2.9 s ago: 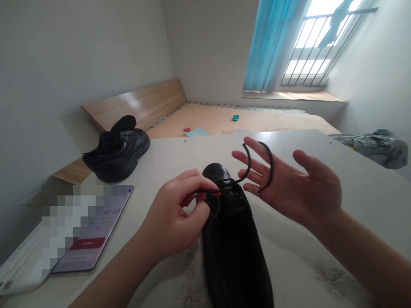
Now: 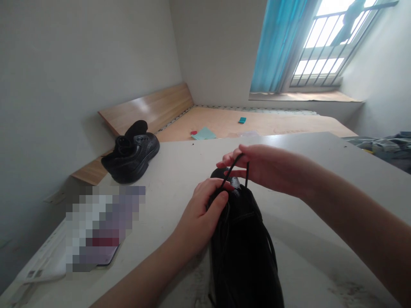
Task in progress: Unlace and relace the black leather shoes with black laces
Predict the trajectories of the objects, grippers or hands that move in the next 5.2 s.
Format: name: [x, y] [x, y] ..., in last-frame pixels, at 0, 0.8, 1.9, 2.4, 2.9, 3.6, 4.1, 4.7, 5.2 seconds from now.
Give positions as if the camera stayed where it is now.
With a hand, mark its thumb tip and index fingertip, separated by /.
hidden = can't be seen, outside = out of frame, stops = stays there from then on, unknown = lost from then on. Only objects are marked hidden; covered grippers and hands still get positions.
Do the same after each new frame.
black leather shoe: [243, 240] [246, 237] [242, 240] [242, 240] [244, 240] [248, 238] [240, 247] stops
black shoelace: [238, 161] [235, 162] [247, 157] [319, 117] outside [273, 191] [278, 189] stops
left hand: [225, 189]/[233, 190] [234, 205]/[248, 196] [216, 185]/[223, 191] [225, 194]/[231, 193] [228, 216]/[236, 199] [225, 199]/[223, 196] [221, 206]/[223, 195] [217, 210]/[224, 198] [218, 211]/[227, 197]
right hand: [236, 144]/[232, 161] [240, 170]/[215, 158] [247, 157]/[254, 166] [304, 89]/[313, 114] [370, 49]/[365, 126] [254, 185]/[257, 195] [251, 234]/[242, 234] [250, 230]/[236, 221] [248, 225]/[236, 218]

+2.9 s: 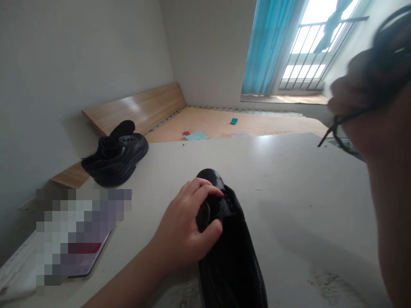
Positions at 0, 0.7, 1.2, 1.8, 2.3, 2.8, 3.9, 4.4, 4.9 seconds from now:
black leather shoe: [229, 240] [233, 237] [226, 247] [229, 247] [229, 248] [229, 247] [230, 248] [233, 244] [232, 250]
black shoelace: [376, 81] [258, 190] [262, 187] stops
left hand: [214, 217]/[222, 199] [211, 199]/[210, 197] [207, 207]/[210, 196] [203, 211]/[211, 198] [204, 211]/[213, 197] [204, 212]/[213, 199] [203, 211]/[213, 199] stops
right hand: [335, 55]/[335, 127] [238, 185]/[242, 194] [237, 233]/[228, 234] [236, 230]/[224, 221] [235, 224]/[224, 218] [228, 216]/[216, 210] [225, 207]/[217, 210] [221, 207]/[218, 211] [245, 195]/[253, 205]

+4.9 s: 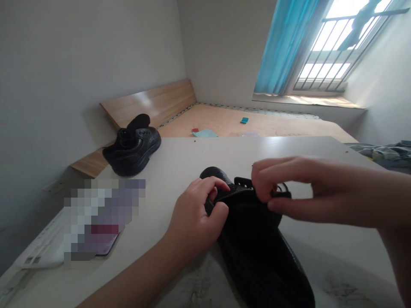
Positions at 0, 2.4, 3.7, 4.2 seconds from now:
black leather shoe: [247, 248] [250, 263] [246, 265] [247, 267]
black insole: [260, 210] [264, 218] [271, 236] [271, 235]
left hand: [219, 204]/[227, 196] [227, 205]/[245, 192] [235, 217]/[250, 209] [237, 217]/[253, 209]
right hand: [266, 195]/[272, 205] [312, 283]/[287, 273] [250, 185]/[235, 161] [250, 179]/[242, 154]

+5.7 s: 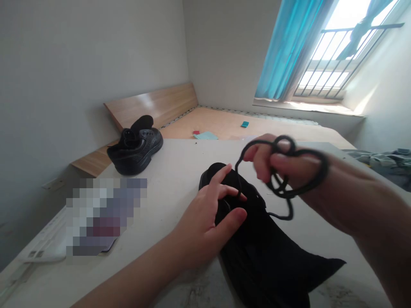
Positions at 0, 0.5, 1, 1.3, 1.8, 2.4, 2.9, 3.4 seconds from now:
black leather shoe: [240, 261] [238, 260] [238, 260] [233, 252] stops
black shoelace: [286, 169] [252, 168] [263, 164] [258, 171] [242, 200] [235, 216] [234, 208] [230, 212]
black insole: [266, 238] [268, 239] [268, 239] [267, 235] [267, 239] [270, 239] [266, 242] [261, 248]
left hand: [243, 209]/[236, 172] [242, 207]/[247, 218] [257, 241]/[268, 209] [216, 182]/[225, 176] [210, 179]/[222, 179] [212, 186]/[224, 179] [217, 186]/[230, 189] [215, 184]/[236, 195]
right hand: [264, 156]/[266, 183] [239, 154]/[219, 164] [249, 152]/[246, 159] [249, 169]/[239, 158] [254, 207]/[256, 214] [268, 210]/[235, 208] [251, 218]/[231, 232] [252, 233]/[237, 238]

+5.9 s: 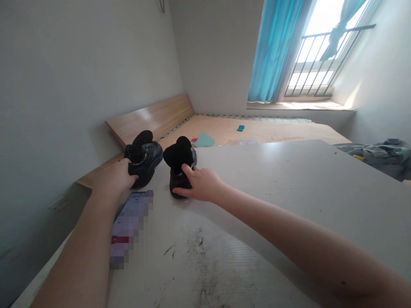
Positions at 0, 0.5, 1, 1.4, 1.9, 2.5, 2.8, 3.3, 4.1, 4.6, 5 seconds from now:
black leather shoe: [182, 175] [152, 161] [146, 173] [141, 169] stops
black leather shoe: [145, 163] [99, 129] [140, 130] [212, 174] [232, 199] [231, 232] [234, 232] [235, 235] [233, 234] [235, 241] [235, 241]
black insole: [176, 155] [143, 147] [135, 151] [128, 154] stops
black insole: [140, 145] [78, 100] [126, 101] [206, 152] [229, 179] [224, 208] [227, 213] [228, 212] [228, 212] [226, 202] [215, 178]
black shoelace: hidden hidden hidden hidden [224, 186] [224, 186] [224, 186] [231, 218] [273, 186] [282, 192] [282, 192]
left hand: [142, 170]/[135, 171] [115, 148]/[96, 143] [146, 150]/[129, 142] [205, 187]/[197, 177] [245, 232]/[228, 235] [200, 180]/[202, 177] [212, 187]/[207, 171] [218, 194]/[221, 182] [218, 189]/[221, 185] [215, 190]/[221, 181] [192, 181]/[203, 153]
right hand: [172, 191]/[183, 170] [140, 167]/[151, 161] [148, 179]/[153, 167] [229, 182]/[228, 166] [233, 191]/[229, 189] [234, 204]/[247, 213] [245, 216]/[218, 197] [236, 223]/[236, 231] [264, 180]/[273, 182] [246, 177]/[240, 175] [236, 193]/[233, 205]

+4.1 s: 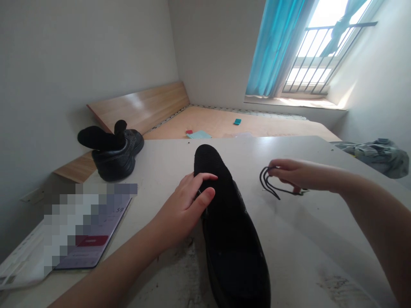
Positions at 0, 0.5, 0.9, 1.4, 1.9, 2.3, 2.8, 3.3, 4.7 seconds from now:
black leather shoe: [231, 240] [234, 250] [234, 250] [234, 250] [234, 250] [234, 250] [234, 250] [219, 243] [234, 240]
black insole: [226, 214] [224, 201] [211, 172] [207, 173] [221, 176] [207, 161] [262, 211] [237, 235] [268, 205]
black shoelace: [275, 181] [293, 190] [293, 190] [293, 190] [293, 190] [293, 190] [293, 190] [293, 190] hidden
left hand: [213, 185]/[217, 180] [210, 186]/[217, 175] [181, 174]/[198, 138] [159, 160]/[181, 124] [182, 186]/[208, 142] [191, 179]/[199, 145] [216, 216]/[204, 145] [230, 306]/[236, 206] [235, 239]/[230, 186]
right hand: [264, 175]/[273, 178] [247, 171]/[239, 168] [235, 190]/[231, 203] [233, 196]/[228, 199] [244, 185]/[242, 195] [242, 182]/[234, 176] [246, 180]/[238, 189] [233, 225]/[243, 240] [248, 202]/[248, 202]

